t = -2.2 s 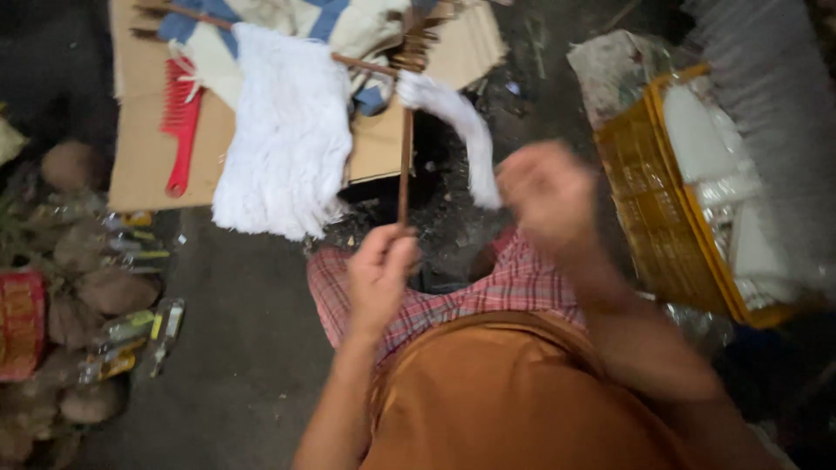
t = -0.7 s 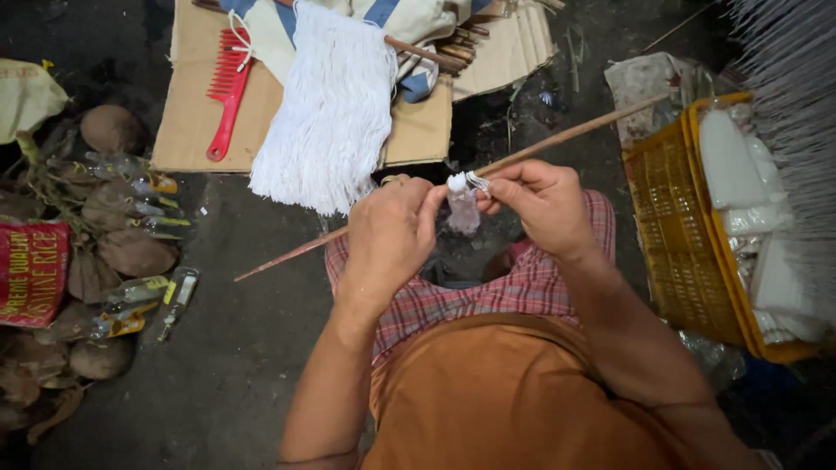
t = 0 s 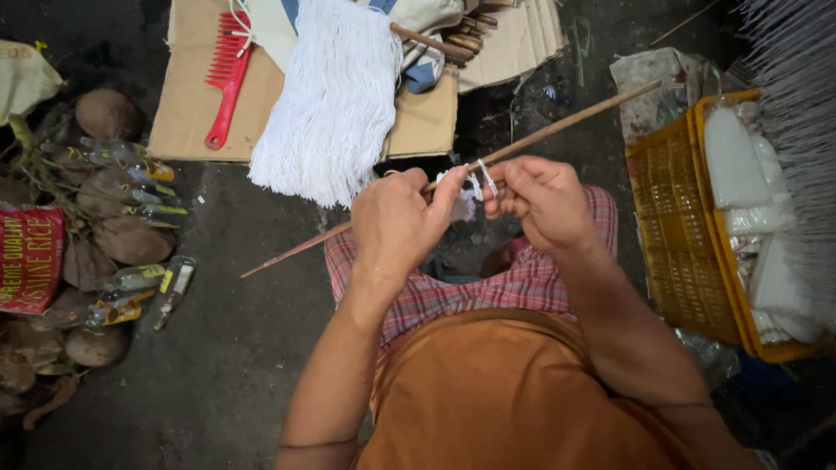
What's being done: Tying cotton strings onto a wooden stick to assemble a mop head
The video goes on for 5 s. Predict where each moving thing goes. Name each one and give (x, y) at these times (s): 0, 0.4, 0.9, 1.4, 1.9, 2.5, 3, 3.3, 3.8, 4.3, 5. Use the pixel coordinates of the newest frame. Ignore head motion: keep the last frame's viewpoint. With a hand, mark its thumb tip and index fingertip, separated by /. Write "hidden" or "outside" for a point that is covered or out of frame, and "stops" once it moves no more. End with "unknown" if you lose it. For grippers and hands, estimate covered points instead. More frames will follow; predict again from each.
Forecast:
long thin wooden stick: (452, 179) (451, 179) (433, 188) (427, 196) (424, 194) (426, 184) (431, 189) (431, 186) (441, 186) (437, 188) (460, 190)
left hand: (462, 175)/(424, 206) (460, 176)/(424, 209) (455, 179)/(419, 208) (461, 185)/(423, 207) (461, 187)/(421, 206) (452, 175)/(414, 204) (450, 180)/(419, 205) (462, 179)/(420, 204) (470, 183)/(425, 202) (467, 183)/(425, 202) (488, 186)/(440, 206)
right hand: (504, 166)/(491, 172) (494, 176)/(486, 176) (477, 187)/(473, 183) (490, 199)/(483, 188) (506, 190)/(499, 164) (508, 198)/(509, 178) (479, 176)/(478, 176) (489, 171)/(487, 176) (504, 166)/(497, 174) (534, 160)/(522, 165) (551, 185)/(534, 188)

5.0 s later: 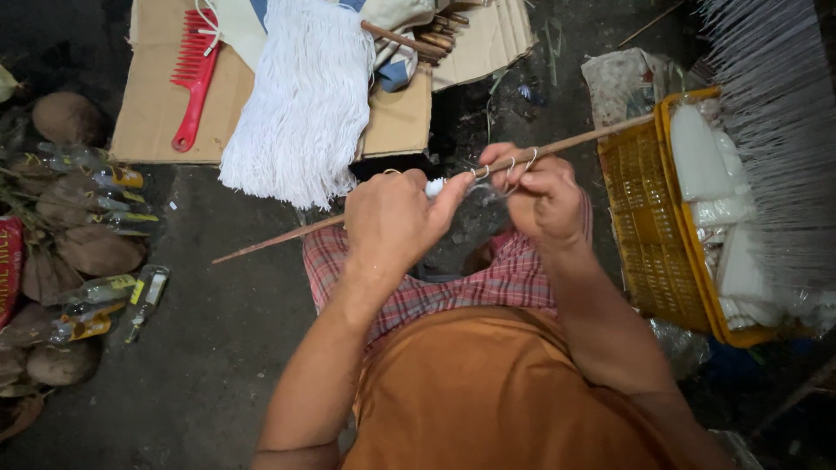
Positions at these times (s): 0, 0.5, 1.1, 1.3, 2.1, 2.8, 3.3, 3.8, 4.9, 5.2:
long thin wooden stick: (438, 187) (439, 191) (412, 195) (401, 182) (411, 194) (404, 190) (423, 195) (466, 178) stops
small bunch of white cotton strings: (441, 188) (441, 194) (423, 196) (411, 198) (428, 203) (411, 198) (425, 198) (440, 207) (442, 200) (430, 193)
left hand: (465, 182)/(418, 203) (470, 187)/(423, 207) (438, 188)/(404, 204) (423, 175)/(405, 174) (434, 187)/(419, 191) (422, 185)/(404, 191) (442, 188)/(423, 194) (438, 182)/(409, 211) stops
right hand: (526, 181)/(511, 184) (554, 176)/(549, 180) (575, 166)/(569, 172) (545, 189)/(540, 199) (511, 164)/(507, 150) (488, 198)/(482, 205) (468, 190)/(459, 186) (444, 200)/(440, 181) (454, 189)/(450, 189) (450, 193)/(444, 178)

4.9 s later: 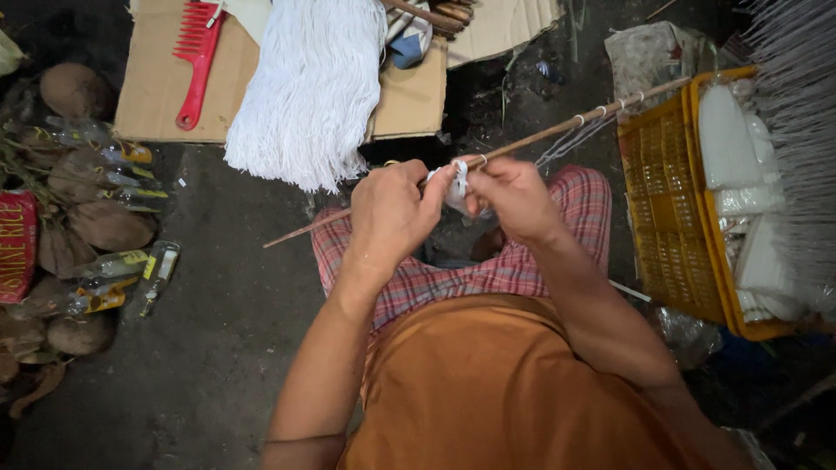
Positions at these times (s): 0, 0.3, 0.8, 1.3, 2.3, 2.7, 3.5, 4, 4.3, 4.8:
long thin wooden stick: (479, 159) (482, 158) (480, 161) (485, 160) (479, 158) (472, 161) (477, 154) (467, 157) (457, 159) (453, 164)
small bunch of white cotton strings: (455, 185) (443, 178) (453, 184) (446, 179) (449, 188) (445, 189) (447, 191) (444, 190) (426, 177) (430, 185)
right hand: (468, 173)/(463, 173) (464, 178)/(457, 162) (467, 185)/(470, 178) (466, 180)/(466, 172) (471, 172)/(467, 170) (474, 164)/(475, 174) (463, 178)/(462, 172) (476, 168)/(472, 168) (495, 154)/(490, 157) (512, 147)/(504, 149)

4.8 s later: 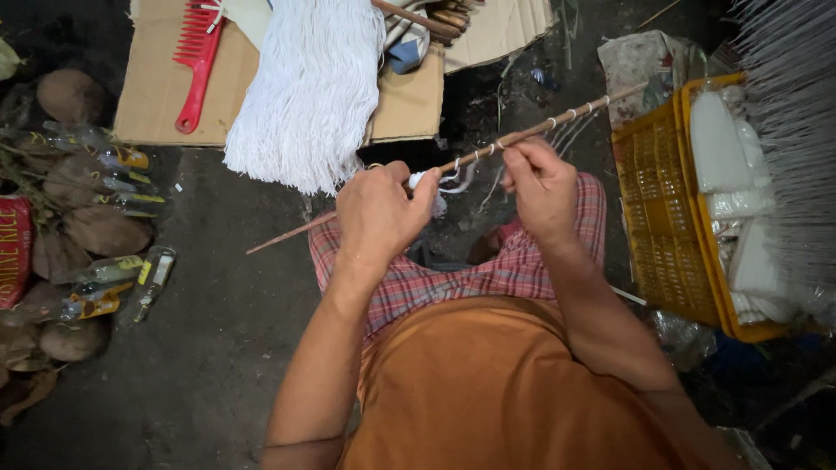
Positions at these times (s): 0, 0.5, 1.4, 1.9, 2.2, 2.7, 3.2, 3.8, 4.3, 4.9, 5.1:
long thin wooden stick: (452, 166) (483, 164) (459, 136) (473, 141) (533, 123) (534, 127) (540, 125) (552, 125) (552, 126) (547, 122) (545, 122)
small bunch of white cotton strings: (428, 187) (447, 190) (431, 175) (453, 172) (451, 180) (449, 179) (448, 185) (445, 193) (450, 183) (441, 186) (443, 185)
left hand: (434, 174)/(407, 192) (454, 175)/(425, 193) (437, 155)/(405, 176) (448, 153)/(431, 144) (443, 158)/(412, 159) (435, 165)/(407, 192) (443, 166)/(410, 193) (456, 170)/(413, 197) (456, 171)/(413, 197) (448, 168)/(409, 197) (446, 168)/(409, 197)
right hand: (510, 149)/(502, 151) (544, 165)/(535, 177) (522, 190)/(519, 201) (478, 185)/(476, 187) (516, 122)/(509, 132) (490, 151)/(485, 147) (466, 172)/(465, 165) (465, 173)/(464, 169) (475, 164)/(474, 156) (461, 177)/(462, 168) (468, 169)/(466, 165)

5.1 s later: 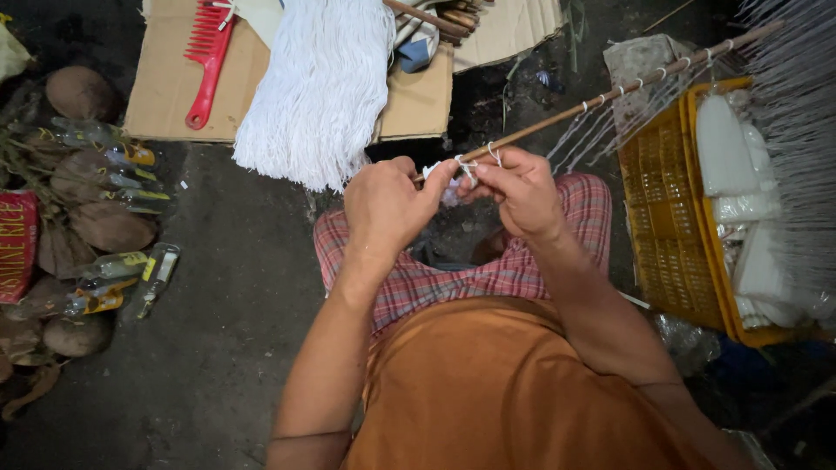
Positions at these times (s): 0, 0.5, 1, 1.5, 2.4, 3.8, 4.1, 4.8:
long thin wooden stick: (551, 121) (545, 123) (546, 128) (538, 121) (537, 125) (577, 133) (542, 136) (561, 107)
left hand: (452, 167)/(414, 195) (453, 165)/(409, 193) (454, 171)/(413, 197) (449, 165)/(409, 192) (457, 175)/(413, 196) (478, 175)/(431, 194) (459, 174)/(415, 195) (460, 150)/(412, 180)
right hand: (474, 168)/(471, 165) (501, 154)/(495, 152) (468, 178)/(465, 177) (486, 158)/(482, 161) (500, 159)/(498, 159) (549, 170)/(544, 178) (587, 151)/(584, 150) (517, 188)/(515, 196)

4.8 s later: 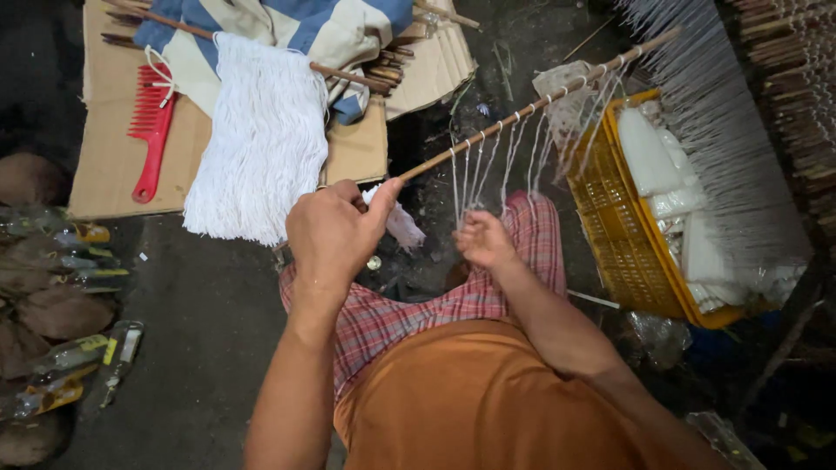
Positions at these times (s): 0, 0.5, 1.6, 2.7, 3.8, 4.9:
small bunch of white cotton strings: (398, 222) (385, 203) (398, 213) (403, 219) (398, 214) (401, 223)
left hand: (397, 185)/(359, 218) (402, 190)/(380, 190) (382, 200)/(369, 225) (393, 198)/(371, 229) (384, 202)/(373, 224) (388, 205)/(369, 225)
right hand: (469, 211)/(469, 219) (414, 210)/(411, 212) (416, 204)/(415, 196) (414, 198)/(415, 197) (416, 204)/(414, 200) (434, 188)/(431, 189)

